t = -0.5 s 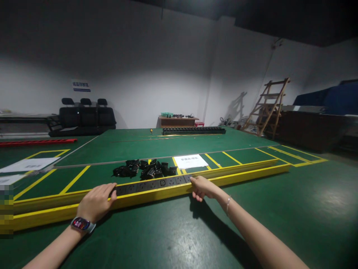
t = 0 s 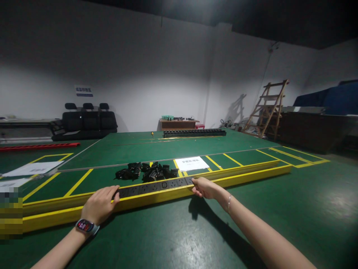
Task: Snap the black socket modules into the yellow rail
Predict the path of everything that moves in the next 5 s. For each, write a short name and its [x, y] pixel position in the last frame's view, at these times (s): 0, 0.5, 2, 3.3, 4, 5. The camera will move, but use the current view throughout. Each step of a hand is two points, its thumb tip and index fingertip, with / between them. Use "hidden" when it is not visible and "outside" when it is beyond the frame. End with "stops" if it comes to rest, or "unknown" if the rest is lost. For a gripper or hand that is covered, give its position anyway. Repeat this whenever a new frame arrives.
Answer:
black socket module: [191, 180] [195, 180] [198, 178] [215, 175] stops
black socket module: [182, 182] [182, 182] [182, 182] [182, 182] [182, 182] [189, 181]
right hand: [192, 180]/[190, 186] [196, 180]/[197, 184] [193, 190]/[197, 185] [201, 189]/[203, 177] [185, 196]/[181, 181] [188, 192]/[187, 187]

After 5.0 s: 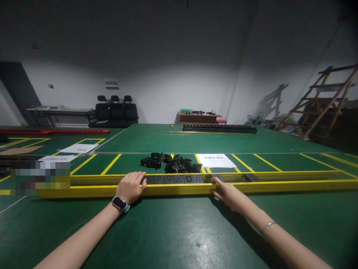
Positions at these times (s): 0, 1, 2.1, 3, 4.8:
black socket module: [216, 179] [241, 177] stops
right hand: [213, 190]/[212, 184] [234, 189]/[236, 182] [207, 193]/[201, 178] [203, 196]/[198, 179] unknown

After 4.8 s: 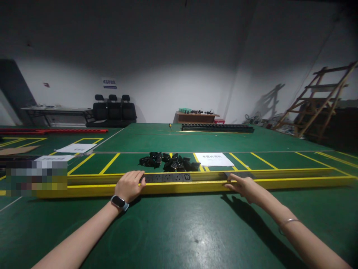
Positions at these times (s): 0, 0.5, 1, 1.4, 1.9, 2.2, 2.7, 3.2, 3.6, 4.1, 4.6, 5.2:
black switch module: [187, 177] [188, 177] [193, 177] [199, 176] [213, 176] [221, 175] stops
black socket module: [179, 177] [179, 177] [179, 177] [179, 177] [179, 177] [179, 177] [177, 177] [180, 177] [181, 176] [189, 176] [200, 176] [211, 175]

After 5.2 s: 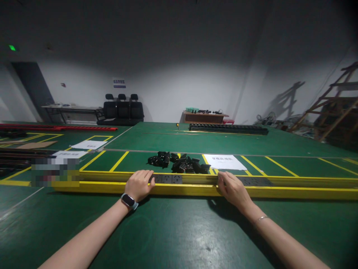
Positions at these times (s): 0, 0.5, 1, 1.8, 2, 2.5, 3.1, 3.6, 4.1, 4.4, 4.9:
black socket module: [177, 179] [177, 179] [177, 178] [177, 179] [183, 178] [182, 179] [191, 179] [199, 178] [210, 179] [216, 179] [216, 179]
right hand: [221, 180]/[216, 178] [203, 187]/[199, 180] [179, 198]/[173, 181] [176, 199]/[172, 180] [182, 197]/[178, 180] [178, 196]/[172, 181] [187, 187]/[183, 177] [198, 181]/[193, 176] [203, 176]/[207, 183] [192, 184]/[193, 184] [169, 206]/[165, 183]

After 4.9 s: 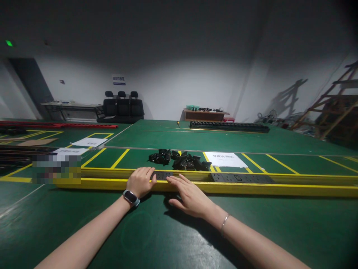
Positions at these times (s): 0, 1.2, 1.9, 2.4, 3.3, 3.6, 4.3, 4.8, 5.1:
black socket module: [168, 176] [171, 175] [191, 176] [205, 177] stops
black socket module: [159, 175] [159, 175] [159, 175] [159, 175] [157, 176] [156, 175] [169, 175] [172, 176] [186, 176]
left hand: [155, 176]/[155, 170] [155, 175]/[155, 170] [155, 175]/[155, 170] [155, 175]/[155, 170] [137, 162]/[143, 161] [146, 168]/[149, 166] [149, 171]/[151, 166] stops
right hand: [170, 202]/[166, 180] [167, 194]/[165, 181] [188, 188]/[186, 184] [198, 185]/[197, 183] [158, 199]/[153, 181] [154, 196]/[150, 179] [166, 193]/[163, 182] [166, 191]/[166, 185] [181, 188]/[181, 184]

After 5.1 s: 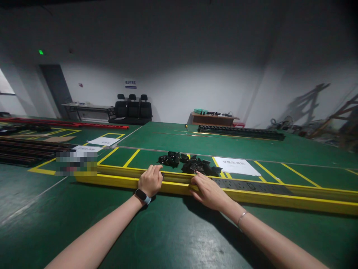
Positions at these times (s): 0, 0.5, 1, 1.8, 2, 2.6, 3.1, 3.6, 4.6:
black socket module: [197, 180] [205, 180] [208, 181] stops
black module with round button: hidden hidden hidden hidden hidden [166, 176] [171, 177] [176, 178] [180, 178]
right hand: [192, 191]/[192, 187] [194, 189]/[195, 186] [162, 197]/[158, 184] [158, 194]/[155, 184] [159, 195]/[156, 184] [168, 192]/[165, 186] [170, 192]/[165, 182] [175, 193]/[171, 181] [178, 189]/[172, 184]

